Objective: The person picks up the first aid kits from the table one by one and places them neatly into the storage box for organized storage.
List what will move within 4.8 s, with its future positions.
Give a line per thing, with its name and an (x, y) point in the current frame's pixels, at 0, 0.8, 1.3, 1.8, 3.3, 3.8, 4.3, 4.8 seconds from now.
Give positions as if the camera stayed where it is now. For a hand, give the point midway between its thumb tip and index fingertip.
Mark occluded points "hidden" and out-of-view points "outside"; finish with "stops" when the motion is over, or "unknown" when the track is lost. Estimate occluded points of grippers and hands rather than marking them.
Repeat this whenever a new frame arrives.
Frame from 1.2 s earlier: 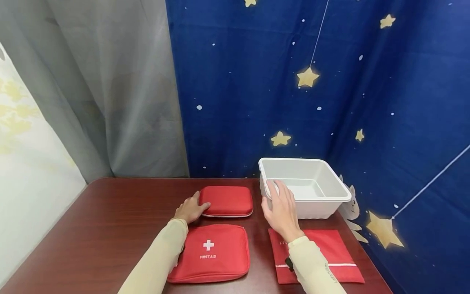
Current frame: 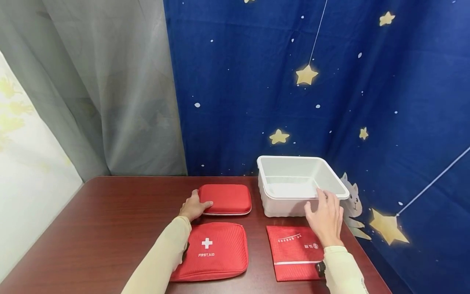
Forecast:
small red hard-shell zip case: (225, 199) (226, 196) (227, 194) (222, 187) (254, 164) (266, 170) (274, 173) (279, 175)
left hand: (200, 198) (203, 199) (204, 192) (196, 182) (226, 161) (240, 162) (250, 164) (257, 164)

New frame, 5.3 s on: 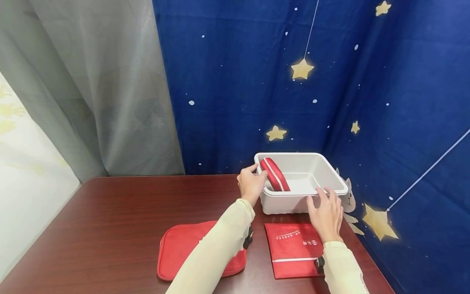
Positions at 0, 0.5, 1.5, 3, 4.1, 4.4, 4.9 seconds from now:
small red hard-shell zip case: (275, 176) (288, 185) stops
left hand: (259, 167) (254, 167) (226, 177) (190, 190) (182, 213) (182, 218) (178, 227)

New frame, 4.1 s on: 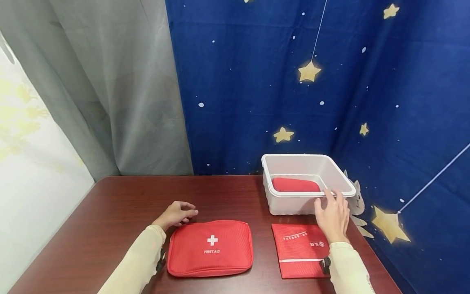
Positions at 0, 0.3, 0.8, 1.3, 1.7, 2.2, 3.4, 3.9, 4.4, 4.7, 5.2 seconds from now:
red first aid pouch with white cross: (211, 247) (211, 247) (211, 247) (213, 248) (215, 245) (215, 241) (221, 218) (225, 209) (235, 193) (244, 182) (256, 179)
left hand: (191, 212) (190, 217) (186, 225) (188, 229) (192, 221) (196, 214) (195, 194) (196, 187) (201, 177) (209, 170) (222, 166)

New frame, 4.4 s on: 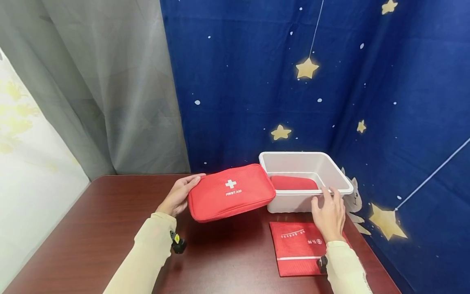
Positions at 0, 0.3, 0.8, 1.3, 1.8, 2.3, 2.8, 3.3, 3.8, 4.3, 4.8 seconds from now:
red first aid pouch with white cross: (232, 192) (241, 181) (254, 177) (260, 175) (263, 174) (266, 173) (272, 171) (290, 175) stops
left hand: (198, 176) (206, 169) (219, 165) (228, 164) (231, 162) (235, 157) (236, 156) (236, 162) (244, 182) (251, 193) (260, 209)

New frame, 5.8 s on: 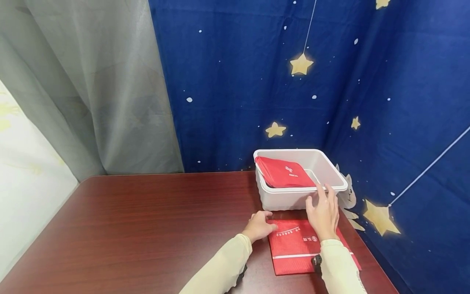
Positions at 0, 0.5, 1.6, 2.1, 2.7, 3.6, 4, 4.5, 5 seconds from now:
flat red pouch with white stripe: (308, 246) (309, 248) (296, 237) (293, 238) (278, 233) (262, 226) (261, 223) (265, 216) (269, 191)
left hand: (272, 222) (273, 230) (261, 219) (263, 216) (254, 205) (251, 194) (255, 191) (261, 182) (260, 161)

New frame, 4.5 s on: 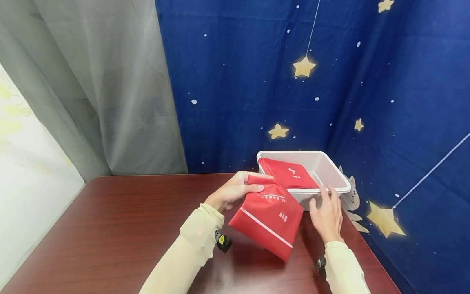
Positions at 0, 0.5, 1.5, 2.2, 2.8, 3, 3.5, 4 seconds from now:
flat red pouch with white stripe: (269, 216) (273, 192) (269, 162) (279, 166) (281, 168) (283, 170) (298, 171) (298, 171)
left hand: (265, 183) (264, 162) (255, 136) (250, 148) (248, 157) (254, 160) (256, 168) (228, 170)

